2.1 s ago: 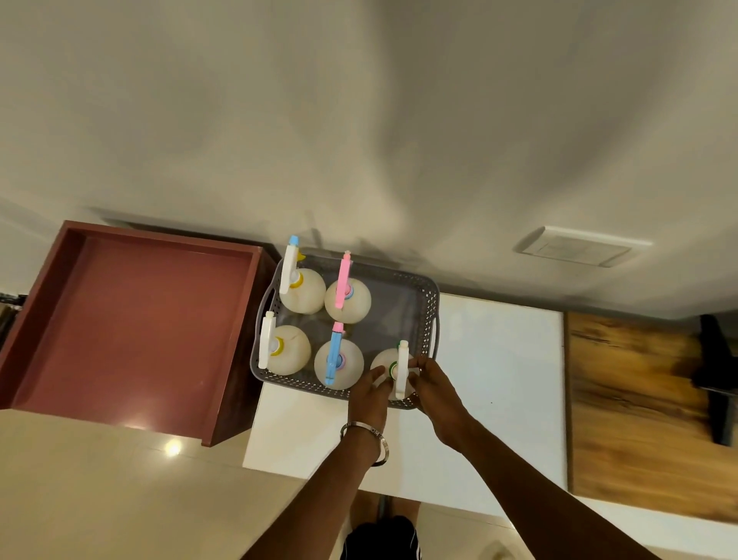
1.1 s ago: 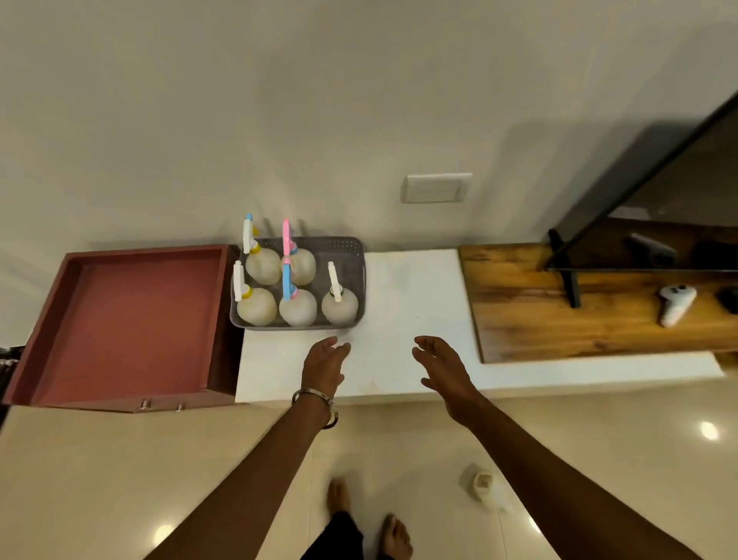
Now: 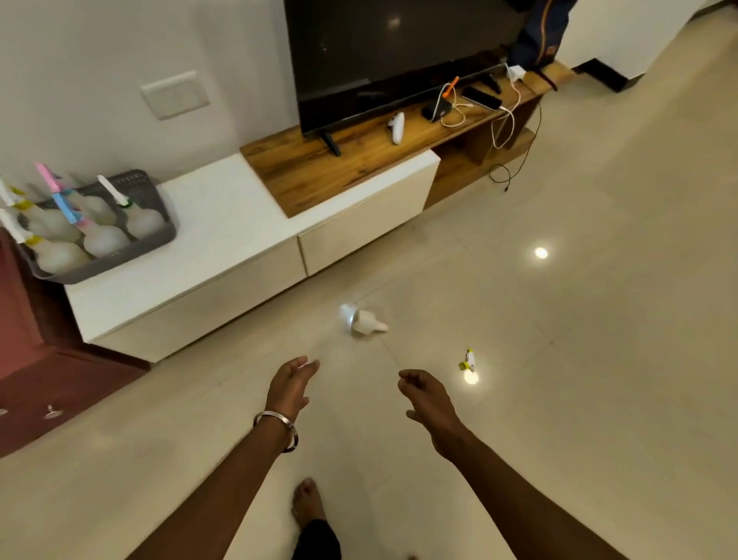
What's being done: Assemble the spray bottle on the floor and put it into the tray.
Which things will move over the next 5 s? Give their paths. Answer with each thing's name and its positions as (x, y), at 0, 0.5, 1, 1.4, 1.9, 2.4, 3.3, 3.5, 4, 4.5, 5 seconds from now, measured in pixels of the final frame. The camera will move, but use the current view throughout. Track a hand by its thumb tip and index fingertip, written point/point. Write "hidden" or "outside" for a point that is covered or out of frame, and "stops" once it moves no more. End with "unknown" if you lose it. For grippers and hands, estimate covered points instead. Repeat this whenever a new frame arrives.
translucent white bottle body: (367, 322) (367, 322) (367, 322) (367, 322) (360, 327) (357, 327) (362, 332) (380, 334) (409, 330) (415, 312) (427, 313)
white and yellow spray head: (468, 361) (468, 361) (468, 361) (468, 361) (470, 360) (471, 360) (466, 346) (467, 334) (481, 288) (483, 265) (454, 283)
left hand: (316, 362)/(309, 358) (440, 395)/(424, 382) (440, 306)/(427, 297) (406, 308)/(397, 300) (385, 340)/(385, 319) (378, 332)/(378, 326) (388, 331)/(384, 326) (399, 331)/(395, 324) (425, 320)/(420, 311) (431, 305)/(425, 296) (442, 305)/(436, 298)
right hand: (401, 383)/(399, 375) (518, 426)/(513, 415) (491, 332)/(489, 328) (470, 349)/(470, 351) (465, 360)/(469, 376) (464, 355)/(466, 370) (459, 350)/(456, 353) (458, 336)/(455, 338) (472, 288)/(471, 290) (474, 264)/(473, 267) (449, 285)/(448, 285)

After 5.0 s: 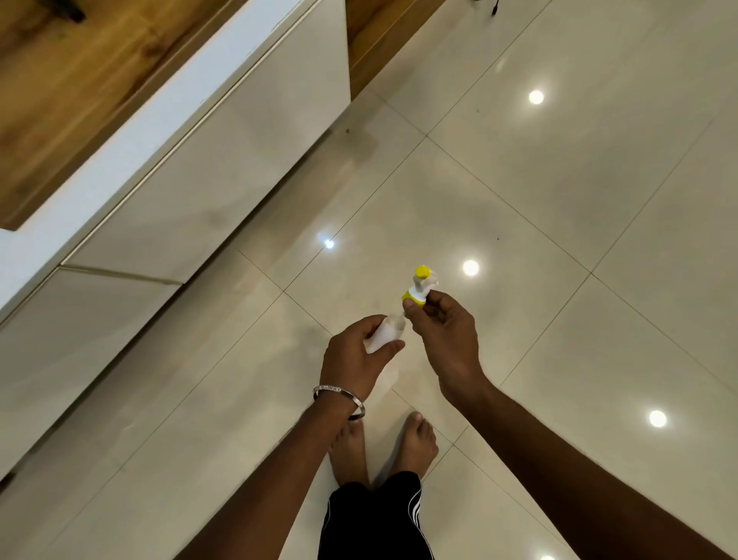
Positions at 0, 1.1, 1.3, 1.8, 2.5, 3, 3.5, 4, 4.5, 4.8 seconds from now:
translucent white bottle body: (383, 338) (384, 340) (373, 354) (377, 336) (376, 345) (362, 336) (343, 326) (329, 325) (331, 327) (339, 351)
white and yellow spray head: (421, 285) (408, 291) (425, 275) (445, 261) (443, 244) (434, 244) (415, 232) (406, 232) (398, 222) (393, 231)
left hand: (402, 342)/(390, 320) (415, 345)/(381, 309) (342, 309)/(355, 328) (395, 378)/(348, 340) (375, 372)/(351, 343) (329, 346)/(315, 320) (372, 362)/(305, 312) (305, 338)/(309, 317) (369, 368)/(291, 325) (305, 357)/(330, 335)
right hand: (409, 300)/(408, 294) (396, 314)/(393, 309) (411, 298)/(406, 294) (423, 280)/(411, 279) (420, 268)/(403, 269) (406, 263)/(391, 267) (389, 257)/(377, 263) (379, 257)/(365, 260) (375, 250)/(359, 249) (372, 262)/(353, 261)

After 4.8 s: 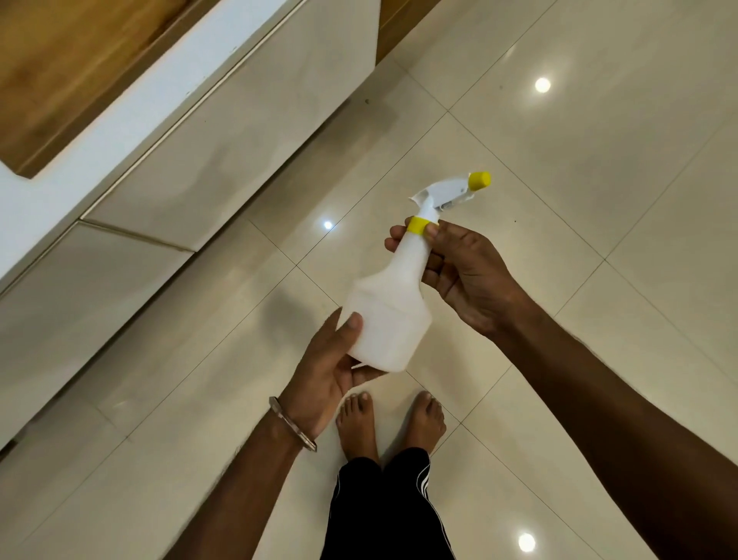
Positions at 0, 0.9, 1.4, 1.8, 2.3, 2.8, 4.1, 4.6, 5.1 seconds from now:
translucent white bottle body: (386, 316) (370, 390) outside outside outside outside outside outside outside
white and yellow spray head: (445, 194) (399, 309) outside outside outside hidden outside outside outside
left hand: (362, 317)/(376, 300) (417, 431)/(337, 371) outside/(326, 551) outside outside outside outside outside outside
right hand: (424, 225)/(402, 224) (372, 346)/(367, 319) outside outside outside outside outside outside outside

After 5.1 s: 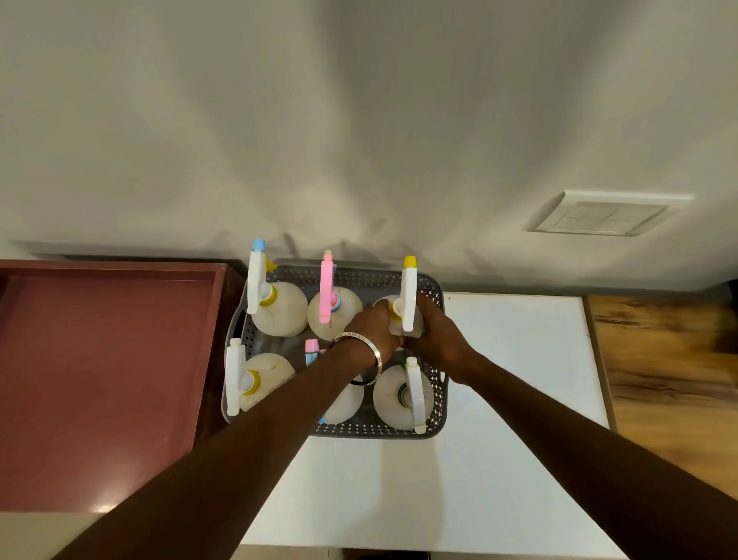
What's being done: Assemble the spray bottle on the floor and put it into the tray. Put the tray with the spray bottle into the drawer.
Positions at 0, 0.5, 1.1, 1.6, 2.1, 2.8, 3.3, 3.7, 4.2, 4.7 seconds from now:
translucent white bottle body: (401, 318) (403, 319) (390, 330) (390, 330) (390, 330) hidden hidden hidden hidden hidden
white and yellow spray head: (408, 294) (406, 295) (405, 312) (405, 312) hidden hidden hidden hidden hidden hidden
white cabinet drawer: (409, 517) (409, 517) (409, 517) (409, 517) (409, 517) (396, 458) (400, 471) (400, 521) outside outside
left hand: (404, 338)/(394, 308) (405, 344)/(390, 305) (381, 374)/(374, 334) outside outside (309, 497)/(339, 478) (308, 529)/(340, 494) outside outside outside
right hand: (395, 336)/(401, 301) (400, 338)/(408, 295) (459, 379)/(462, 328) outside/(492, 559) outside (451, 505)/(430, 482) (455, 531)/(423, 496) outside outside outside

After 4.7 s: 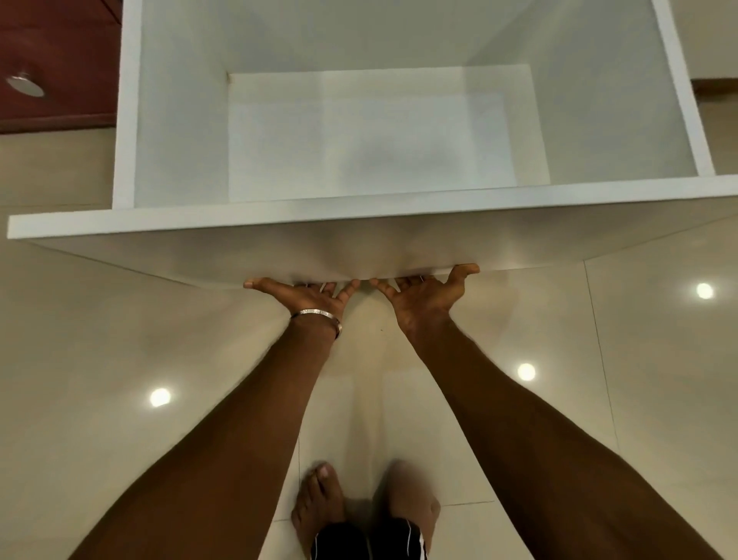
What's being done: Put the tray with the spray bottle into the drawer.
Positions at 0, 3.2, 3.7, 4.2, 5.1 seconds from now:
spray bottle with green collar: hidden outside outside outside (506, 73)
gray perforated plastic tray: hidden outside outside outside (387, 28)
white cabinet drawer: (386, 150) (405, 126) stops
left hand: (252, 274)/(301, 263) outside outside outside (207, 35)/(202, 21)
right hand: (471, 258)/(417, 251) outside outside outside outside

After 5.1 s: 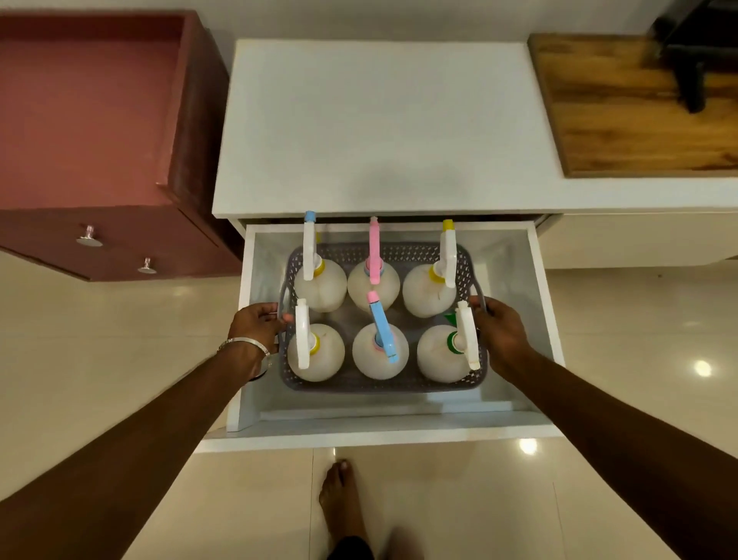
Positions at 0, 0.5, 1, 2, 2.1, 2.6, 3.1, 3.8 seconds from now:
translucent white bottle body: (428, 291) (414, 302) (411, 304) (414, 308) (414, 308) (414, 308) (414, 308) (405, 235)
white and yellow spray head: (447, 254) (429, 276) (429, 284) (428, 284) (428, 284) (428, 284) (428, 284) hidden
spray bottle with green collar: (445, 351) (429, 353) (424, 355) (426, 358) (426, 358) (426, 358) (426, 358) (418, 267)
gray perforated plastic tray: (383, 318) (378, 324) (375, 324) (376, 330) (376, 330) (376, 330) (376, 330) (372, 253)
white cabinet drawer: (392, 341) (392, 341) (392, 341) (392, 341) (392, 341) (392, 341) (390, 315) (390, 278)
left hand: (287, 320)/(285, 309) (295, 333)/(301, 325) (301, 330)/(304, 324) (279, 390)/(290, 399) (278, 417)/(296, 429) (289, 485)/(321, 474) (293, 423)/(316, 423) (294, 276)/(314, 313)
right hand: (474, 303)/(464, 303) (450, 317)/(445, 312) (448, 319)/(443, 315) (502, 371)/(486, 366) (506, 397)/(485, 390) (523, 479)/(477, 465) (519, 416)/(469, 409) (494, 290)/(456, 302)

